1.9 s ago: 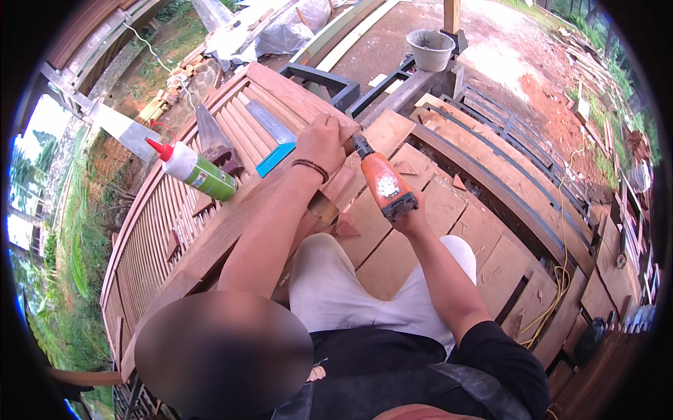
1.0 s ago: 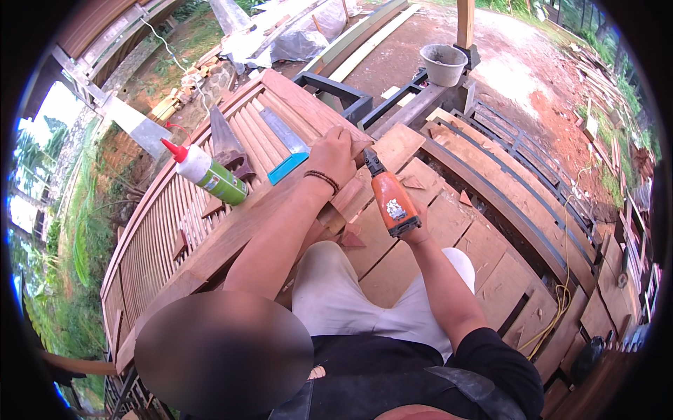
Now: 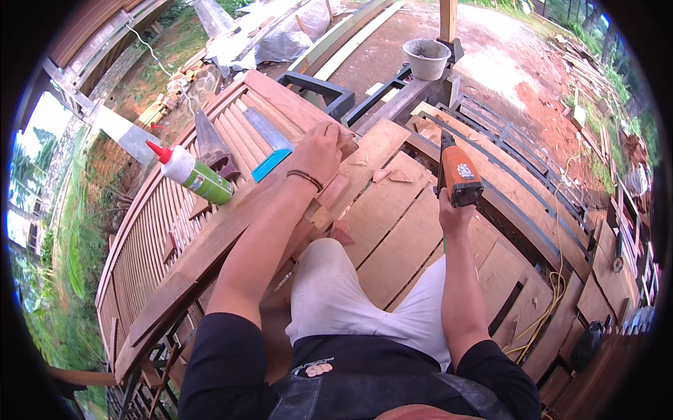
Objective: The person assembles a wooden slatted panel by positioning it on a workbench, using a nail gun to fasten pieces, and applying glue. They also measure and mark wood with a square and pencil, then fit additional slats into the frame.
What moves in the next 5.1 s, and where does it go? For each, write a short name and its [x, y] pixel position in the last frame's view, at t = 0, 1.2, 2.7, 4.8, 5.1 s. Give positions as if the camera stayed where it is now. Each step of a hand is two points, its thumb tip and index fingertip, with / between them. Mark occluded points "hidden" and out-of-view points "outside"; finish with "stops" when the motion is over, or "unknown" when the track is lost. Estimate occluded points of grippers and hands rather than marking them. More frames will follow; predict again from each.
orange pneumatic nail gun: [459, 173] [479, 196] [488, 341] hidden hidden
left hand: [337, 148]/[334, 128] [418, 259]/[411, 239] [318, 374]/[325, 371] unknown
right hand: [444, 189]/[451, 180] [475, 212]/[479, 208] outside outside outside

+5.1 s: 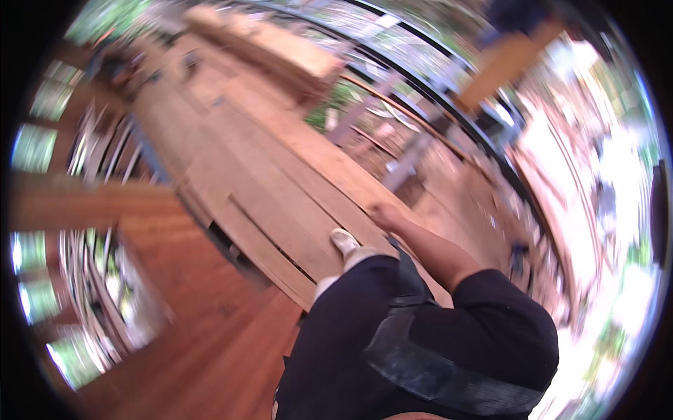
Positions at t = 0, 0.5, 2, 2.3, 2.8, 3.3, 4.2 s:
left hand: [303, 327]/[305, 328] [222, 254]/[224, 255] [182, 181]/[188, 185] [144, 165]/[150, 167] [144, 172]/[149, 174] [106, 170]/[110, 170] [93, 224]/[96, 223]
right hand: [373, 218]/[374, 215] [365, 288]/[369, 292] [54, 88]/[53, 91] [43, 109]/[43, 110] [39, 125]/[39, 126] [48, 138]/[47, 145] [97, 165]/[99, 164]

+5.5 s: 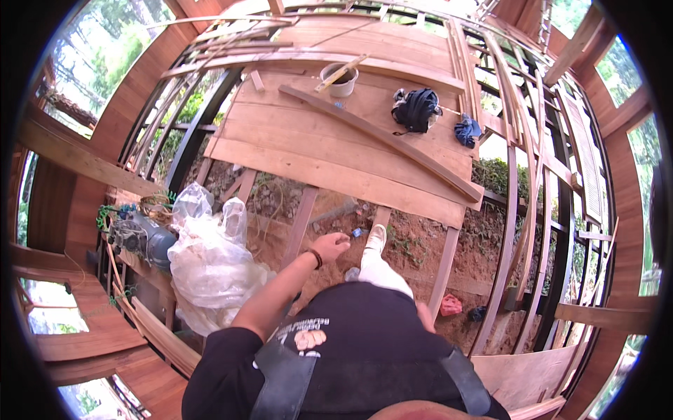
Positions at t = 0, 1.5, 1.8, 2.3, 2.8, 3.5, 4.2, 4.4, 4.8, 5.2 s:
silver strip of brad nails: hidden hidden hidden hidden hidden [360, 84] [349, 130] [357, 150] [352, 183] hidden
left hand: [345, 247]/[343, 241] [322, 129]/[322, 134] [340, 116]/[329, 123] [357, 102]/[350, 106] [358, 102]/[352, 107] [359, 98]/[354, 105] [353, 123]/[354, 129] [362, 142]/[364, 143] [348, 176]/[349, 178] [383, 204]/[384, 203]
right hand: [412, 307]/[409, 307] [385, 60]/[384, 63] [367, 77]/[367, 80] [355, 95]/[355, 96] [359, 96]/[361, 97] [363, 78]/[365, 80] [313, 126]/[313, 128] [295, 131]/[295, 131] [280, 135]/[279, 133] [227, 228]/[229, 225]

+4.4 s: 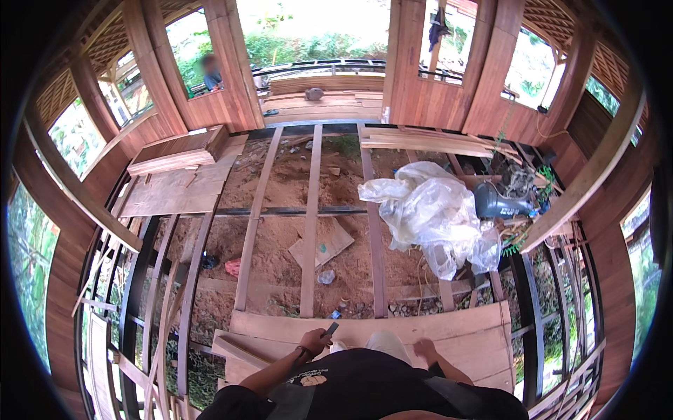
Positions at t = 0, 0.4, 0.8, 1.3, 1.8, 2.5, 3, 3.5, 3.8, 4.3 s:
silver strip of brad nails: [331, 330] [326, 297] hidden hidden hidden hidden hidden hidden hidden [297, 76]
left hand: [328, 337]/[326, 340] [331, 300]/[331, 302] [300, 303]/[299, 305] [256, 251]/[251, 255] [261, 200]/[259, 203] [247, 176]/[245, 178] [302, 104]/[302, 108] [271, 118]/[269, 122] [256, 121]/[254, 123] [298, 78]/[298, 79]
right hand: [412, 351]/[413, 351] [426, 341]/[428, 343] [421, 231]/[423, 235] [347, 170]/[348, 174] [367, 220]/[368, 225] [347, 164]/[349, 167] [344, 139]/[343, 142] [340, 119]/[340, 119] [341, 110]/[340, 109] [343, 106]/[342, 107]

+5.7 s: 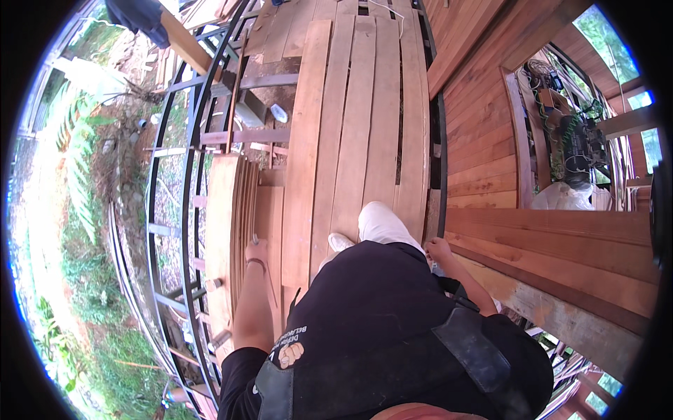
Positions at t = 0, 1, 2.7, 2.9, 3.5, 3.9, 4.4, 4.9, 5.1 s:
silver strip of brad nails: [254, 238] [285, 150] [294, 2] outside outside outside stops
left hand: [267, 241]/[268, 243] [292, 151]/[289, 158] [296, 2]/[298, 3] outside outside outside stops
right hand: [429, 245]/[429, 249] [426, 125]/[426, 129] outside outside outside outside outside outside outside

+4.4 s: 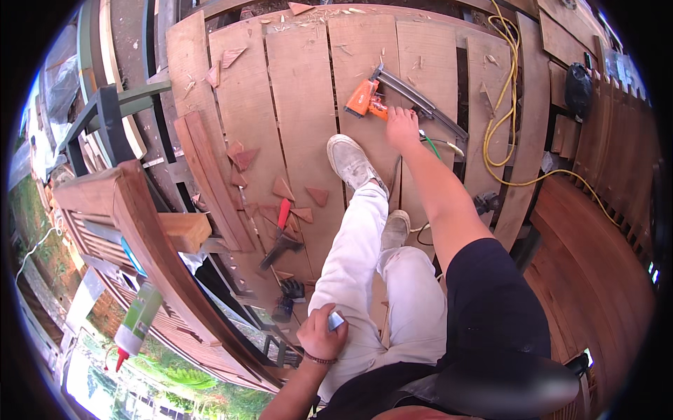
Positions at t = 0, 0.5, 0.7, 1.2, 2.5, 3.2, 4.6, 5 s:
orange pneumatic nail gun: [381, 103] [420, 190] [471, 254] outside outside outside outside hidden
silver strip of brad nails: [334, 320] [362, 300] [346, 312] [287, 389] hidden outside hidden hidden
left hand: [340, 317]/[335, 306] [366, 308]/[352, 296] [351, 320]/[338, 308] [279, 394]/[286, 385] outside outside/[305, 411] [253, 416]/[290, 414] [280, 363]/[284, 354]
right hand: [391, 119]/[394, 112] [430, 216]/[434, 204] [458, 272]/[462, 267] outside outside outside outside outside

